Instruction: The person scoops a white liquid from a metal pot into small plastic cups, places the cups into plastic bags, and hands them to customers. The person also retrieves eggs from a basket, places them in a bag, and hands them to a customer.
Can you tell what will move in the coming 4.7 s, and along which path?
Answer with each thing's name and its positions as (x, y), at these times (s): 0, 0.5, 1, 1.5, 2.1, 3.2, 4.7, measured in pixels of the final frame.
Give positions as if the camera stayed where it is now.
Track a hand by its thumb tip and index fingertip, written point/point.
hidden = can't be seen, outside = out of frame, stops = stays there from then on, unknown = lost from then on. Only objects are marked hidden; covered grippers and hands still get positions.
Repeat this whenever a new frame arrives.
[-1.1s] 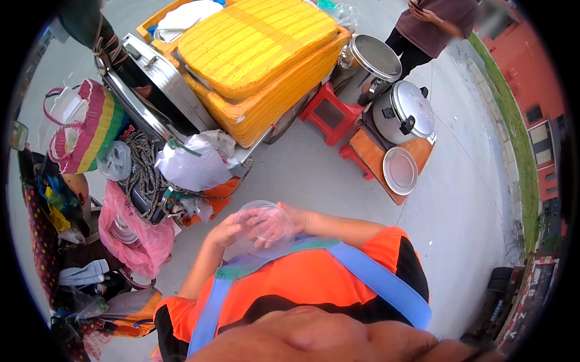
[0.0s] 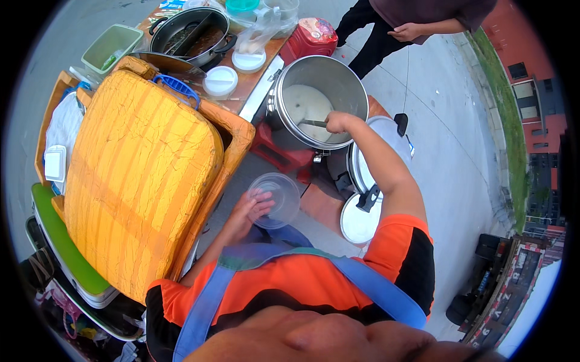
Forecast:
clear plastic cup: (273, 200) (283, 186) (293, 174) (289, 140) (326, 99) (284, 154) (320, 107)
long-handled metal ladle: (314, 123) (324, 120) (322, 108) (317, 105) (373, 96) (318, 112) (373, 92)
left hand: (255, 199)/(261, 191) (264, 184)/(269, 176) (275, 173)/(278, 166) (268, 142)/(272, 136) (303, 95)/(309, 96) (257, 155)/(269, 144) (293, 102)/(307, 98)
right hand: (334, 128)/(334, 130) (345, 130)/(342, 128) (337, 116)/(333, 114) (343, 130)/(337, 118) (416, 146)/(411, 123) (334, 119)/(329, 118) (425, 155)/(420, 134)

